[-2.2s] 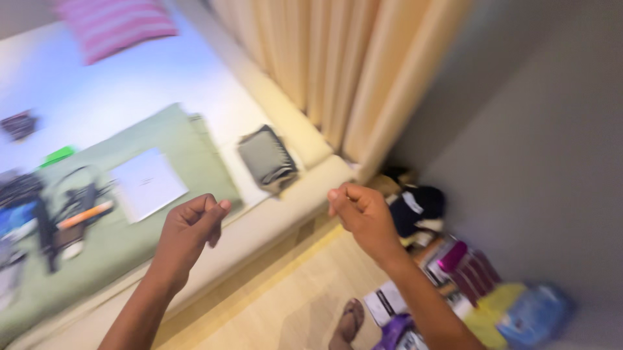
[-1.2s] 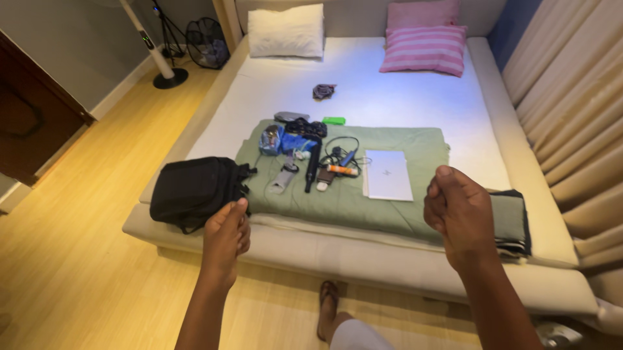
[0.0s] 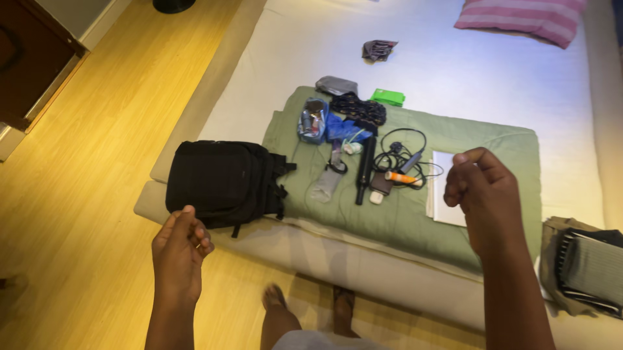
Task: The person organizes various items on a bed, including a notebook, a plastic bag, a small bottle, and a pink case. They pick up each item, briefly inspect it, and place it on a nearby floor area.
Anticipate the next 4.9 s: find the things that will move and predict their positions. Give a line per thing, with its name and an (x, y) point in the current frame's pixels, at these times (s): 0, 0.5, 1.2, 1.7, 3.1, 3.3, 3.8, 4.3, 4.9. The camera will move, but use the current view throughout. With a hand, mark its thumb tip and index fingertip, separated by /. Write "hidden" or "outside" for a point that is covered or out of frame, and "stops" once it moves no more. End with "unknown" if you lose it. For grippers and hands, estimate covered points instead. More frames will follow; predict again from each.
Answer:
coiled black cable: (336, 166) (336, 166) (336, 166) (333, 159) (316, 163) (315, 144) stops
slim purple and gold box: (337, 150) (337, 150) (337, 150) (336, 146) (330, 138) stops
left hand: (190, 208)/(193, 226) (200, 149)/(198, 163) (288, 171)/(288, 170) (293, 171)/(292, 164) (294, 171)/(286, 155) (303, 170)/(297, 156) (312, 167)/(305, 148) (323, 175)/(324, 168) (315, 181)/(318, 178)
right hand: (457, 159)/(457, 172) (296, 127)/(292, 139) (301, 160)/(300, 162) (328, 167)/(337, 156) (323, 170)/(324, 169) (325, 161)/(327, 159) (343, 148)/(347, 140) (352, 160)/(355, 148) (350, 157)/(355, 146)

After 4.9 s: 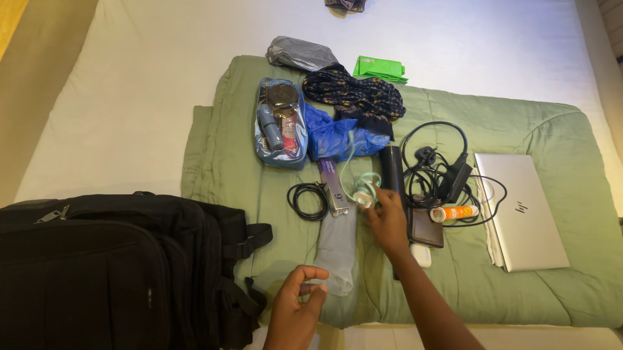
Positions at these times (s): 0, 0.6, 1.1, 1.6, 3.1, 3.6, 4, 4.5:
white charger plug with mint cable: (365, 193) (374, 266) (359, 277) (334, 250) (368, 236) (357, 201) (396, 211) (405, 219)
orange and white tube: (454, 212) (454, 212) (454, 212) (454, 212) (454, 212) (454, 212) (462, 206) (496, 212)
left hand: (325, 289)/(326, 277) (387, 296)/(353, 232) (366, 267)/(338, 270) (277, 218)/(268, 220) (328, 234)/(275, 208) (391, 218)/(373, 204) (417, 224)/(398, 206) (421, 231)/(404, 216)
right hand: (363, 208)/(368, 185) (407, 256)/(375, 251) (367, 287)/(369, 254) (330, 268)/(345, 242) (367, 259)/(386, 235) (408, 245)/(430, 224) (451, 230)/(455, 200) (476, 215)/(492, 206)

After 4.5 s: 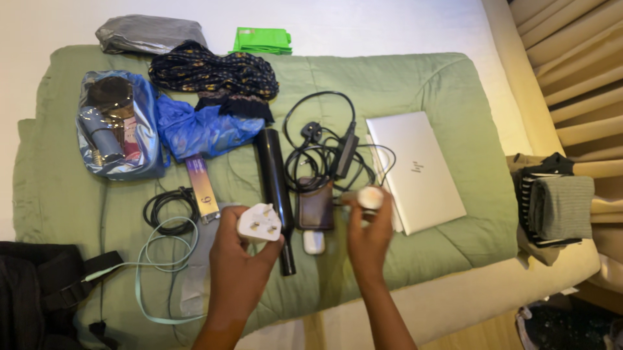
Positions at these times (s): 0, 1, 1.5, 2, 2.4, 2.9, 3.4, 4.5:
white charger plug with mint cable: (259, 224) (236, 222) (219, 220) (240, 227) (235, 247) (225, 260) stops
orange and white tube: (370, 200) (386, 225) stops
white earbuds case: (313, 242) (313, 242) (313, 242) (316, 239) (319, 245) (302, 302) (313, 304) outside
left hand: (280, 236)/(257, 220) (253, 234)/(225, 214) (234, 229)/(206, 209) (246, 243)/(233, 218) (258, 278)/(244, 248) (239, 327)/(218, 303) outside/(243, 332) outside
right hand: (358, 203)/(373, 191) (319, 150)/(365, 149) (325, 181)/(369, 158) (315, 243)/(337, 233) (314, 244)/(318, 245) (310, 297)/(311, 278) (319, 290)/(323, 267) outside

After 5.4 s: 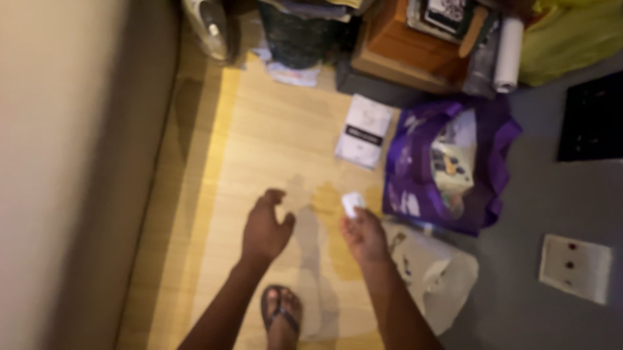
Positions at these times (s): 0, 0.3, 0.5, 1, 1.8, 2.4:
white earbuds case: (353, 204) (338, 193) (334, 185) (332, 120) (332, 120) hidden
left hand: (290, 214)/(281, 194) (312, 208)/(307, 191) (317, 199)/(312, 185) (303, 172)/(303, 162) outside unknown
right hand: (359, 210)/(357, 208) (336, 203)/(335, 203) (333, 193)/(331, 193) (348, 156)/(345, 156) outside unknown

